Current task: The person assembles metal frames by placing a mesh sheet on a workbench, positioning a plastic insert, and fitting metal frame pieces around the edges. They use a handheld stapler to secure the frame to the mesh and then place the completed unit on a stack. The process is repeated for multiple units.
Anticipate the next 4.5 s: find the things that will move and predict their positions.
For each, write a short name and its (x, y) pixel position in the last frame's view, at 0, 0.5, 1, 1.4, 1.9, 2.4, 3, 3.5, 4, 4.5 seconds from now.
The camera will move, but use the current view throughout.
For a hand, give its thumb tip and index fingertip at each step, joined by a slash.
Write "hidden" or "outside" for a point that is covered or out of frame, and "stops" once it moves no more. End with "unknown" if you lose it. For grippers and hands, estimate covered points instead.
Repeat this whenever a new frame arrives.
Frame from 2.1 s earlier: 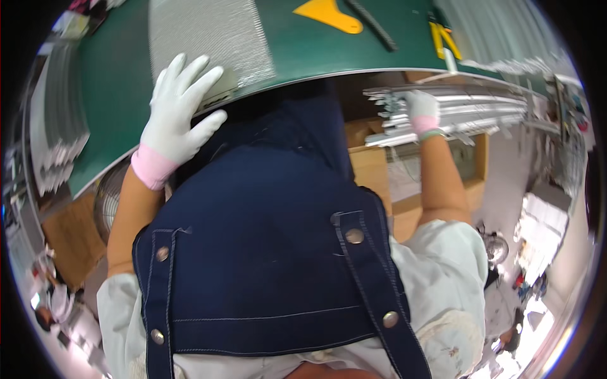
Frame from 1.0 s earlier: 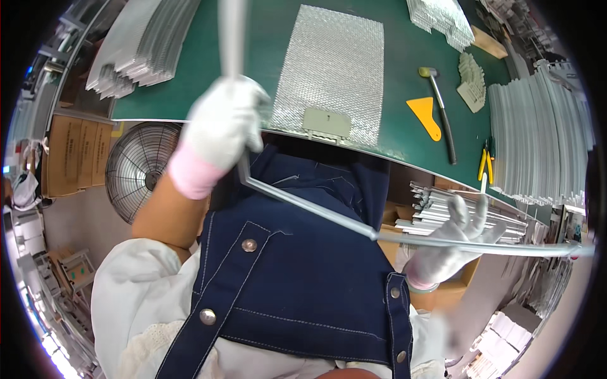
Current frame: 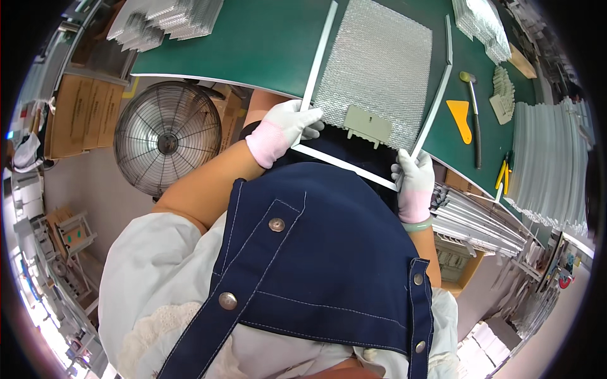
silver mesh sheet: (377, 68) (377, 68) (364, 83) (366, 81) (367, 77) (367, 80) (365, 82) (367, 85) (366, 89) (371, 93)
aluminum frame strip: (343, 166) (336, 172) (335, 171) (329, 168) (334, 165) (336, 166) (341, 159) (343, 155) (337, 154) (341, 156)
gray plastic insert: (368, 125) (368, 125) (353, 141) (349, 134) (353, 129) (352, 133) (352, 138) (352, 135) (344, 137) (350, 140)
left hand: (321, 109)/(321, 117) (305, 125)/(310, 130) (305, 128)/(310, 129) (300, 112)/(304, 110) (301, 107)/(306, 106) (306, 110)/(309, 109) (307, 109)/(313, 103) (315, 104)/(315, 101) (314, 104)/(318, 103) (322, 109)/(328, 110)
right hand: (402, 150)/(404, 150) (396, 159)/(392, 160) (393, 165)/(389, 166) (389, 156)/(385, 159) (392, 153)/(393, 153) (389, 152)/(391, 146) (396, 141)/(394, 136) (394, 142)/(391, 139) (381, 147)/(376, 143) (387, 151)/(384, 147)

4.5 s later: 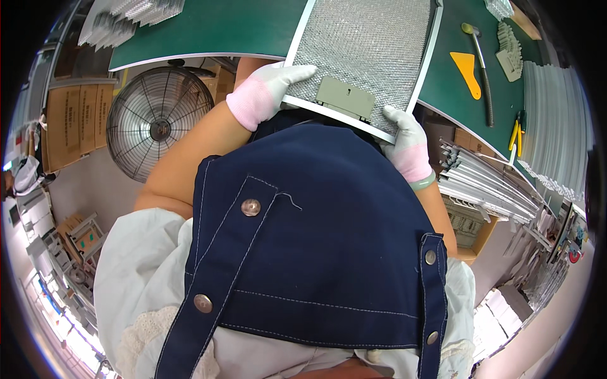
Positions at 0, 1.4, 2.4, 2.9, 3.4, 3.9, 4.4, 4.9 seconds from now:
silver mesh sheet: (365, 47) (363, 47) (424, 2) (382, 114) (373, 110) (352, 97) (360, 94) (349, 92)
aluminum frame strip: (339, 117) (339, 133) (513, 36) (470, 67) (445, 52) (393, 20) (357, 18) (358, 15)
gray plastic insert: (345, 98) (348, 115) (450, 129) (479, 184) (476, 177) (464, 184) (457, 182) (452, 180)
left hand: (310, 67)/(318, 68) (309, 65)/(315, 68) outside (467, 62)/(478, 34) (429, 56)/(401, 28) (368, 18)/(337, 5) (310, 17)/(295, 9) (305, 9)/(294, 6)
right hand: (390, 108)/(386, 103) (406, 111)/(392, 99) (498, 84)/(481, 56) (469, 104)/(455, 89) (460, 73)/(475, 89) (410, 38)/(429, 50) (390, 35)/(407, 48) (396, 35)/(410, 46)

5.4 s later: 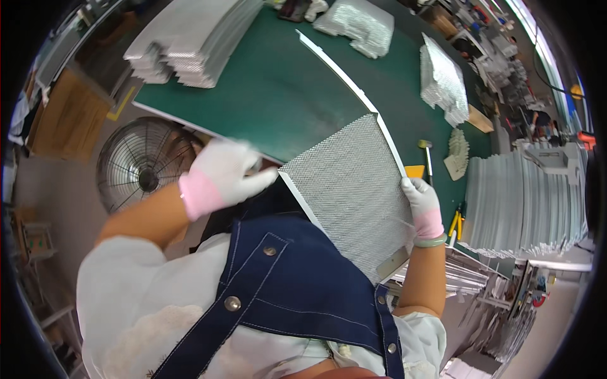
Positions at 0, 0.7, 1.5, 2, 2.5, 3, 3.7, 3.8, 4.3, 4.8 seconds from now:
silver mesh sheet: (356, 194) (405, 81) (426, 127) (377, 228) (420, 109) (407, 129) (417, 133) (416, 134) (409, 106) (430, 104)
aluminum frame strip: (389, 142) (476, 122) (449, 175) (452, 245) (460, 165) (452, 186) (456, 194) (455, 198) (470, 149) (525, 126)
gray plastic insert: (392, 263) (359, 131) (359, 151) (356, 150) (353, 148) (351, 154) (351, 155) (351, 156) (361, 147) (392, 144)
left hand: (269, 184)/(253, 171) (386, 41)/(387, 36) (344, 134)/(342, 132) (320, 150)/(330, 143) (327, 133)/(326, 127) (321, 137)/(325, 128) (321, 137)/(324, 128) (321, 138)/(324, 129) (407, 74)/(411, 67) (430, 51)/(415, 44)
right hand: (403, 180)/(398, 184) (435, 129)/(436, 119) (382, 169)/(390, 149) (373, 177)/(372, 167) (375, 168)/(379, 153) (373, 175)/(375, 159) (372, 178)/(375, 165) (372, 178)/(377, 164) (372, 176)/(381, 159) (488, 117)/(487, 112)

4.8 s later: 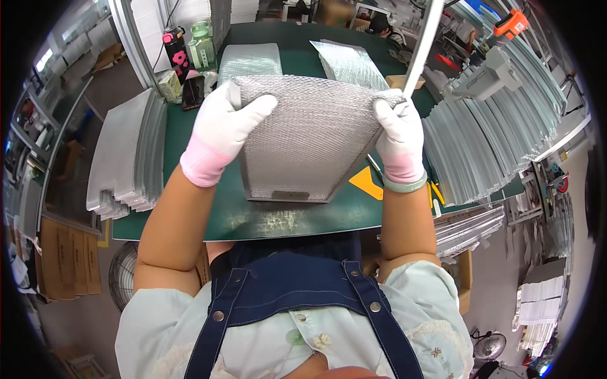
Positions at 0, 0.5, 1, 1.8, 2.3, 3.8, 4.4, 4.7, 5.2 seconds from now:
silver mesh sheet: (305, 137) (298, 133) (310, 185) (315, 203) (317, 198) (319, 207) (317, 209) (320, 209) (287, 122)
aluminum frame strip: (413, 81) (329, 66) (321, 109) (323, 143) (325, 141) (330, 153) (323, 154) (323, 152) (306, 112)
gray plastic insert: (290, 195) (287, 193) (287, 250) hidden hidden hidden hidden hidden hidden
left hand: (273, 94)/(262, 96) (266, 86)/(246, 103) (290, 141)/(280, 135) (284, 143)/(277, 142) (294, 152)/(285, 134) (300, 165)/(298, 139) (302, 167)/(298, 146) (296, 175)/(282, 152) (378, 187)/(383, 152)
right hand: (371, 101)/(371, 94) (358, 98)/(369, 63) (386, 146)/(377, 116) (357, 157)/(351, 142) (362, 158)/(355, 143) (369, 169)/(364, 154) (354, 167)/(354, 149) (354, 161)/(358, 150) (377, 196)/(379, 187)

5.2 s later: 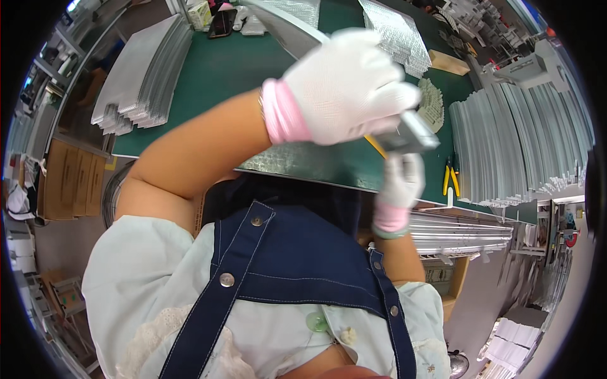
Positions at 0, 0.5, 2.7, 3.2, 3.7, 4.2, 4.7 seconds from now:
silver mesh sheet: (289, 40) (305, 76) (322, 83) (323, 82) (324, 84) stops
aluminum frame strip: (313, 33) (319, 59) (340, 59) (341, 59) (347, 62) (352, 65) (352, 62)
small hammer: hidden (391, 123) (400, 170) stops
orange power screwdriver with gray feeder: (531, 64) (531, 64) (495, 58) (509, 99) (502, 102) (488, 93) (494, 100)
left hand: (385, 134)/(398, 94) (372, 160)/(364, 128) (383, 161)/(383, 137) (393, 160)/(381, 135) (394, 161)/(383, 140) (398, 158)/(385, 141) (398, 162)/(389, 137)
right hand: (386, 156)/(391, 146) (381, 145)/(393, 133) unknown

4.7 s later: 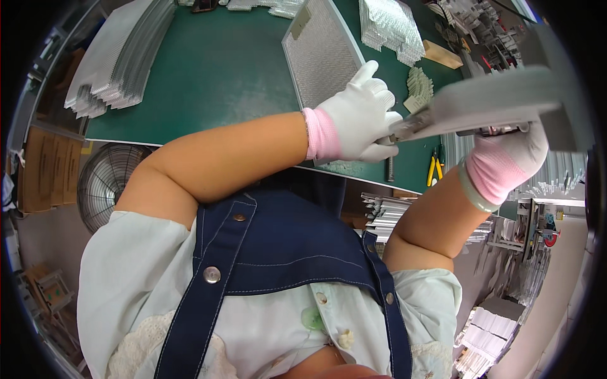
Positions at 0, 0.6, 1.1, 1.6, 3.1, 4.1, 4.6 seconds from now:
silver mesh sheet: (324, 62) (271, 132) (300, 108) hidden (356, 184) (354, 188) (351, 188)
aluminum frame strip: (353, 43) (316, 128) (365, 116) (367, 219) (414, 161) (417, 178) (413, 177)
gray plastic insert: (301, 23) (321, 33) (336, 42) hidden (392, 162) (390, 171) (389, 172)
orange power screwdriver with gray feeder: (498, 104) (489, 97) (485, 117) (445, 101) (493, 93) (481, 96) (476, 96)
left hand: (391, 152)/(383, 125) (298, 101)/(296, 83) (321, 40)/(311, 19) (309, 204)/(308, 194) (368, 153)/(358, 135) (373, 162)/(366, 146) (371, 160)/(366, 144)
right hand: (533, 99)/(523, 85) (534, 92)/(526, 86) (520, 108)/(517, 113) (494, 88)/(494, 82) unknown

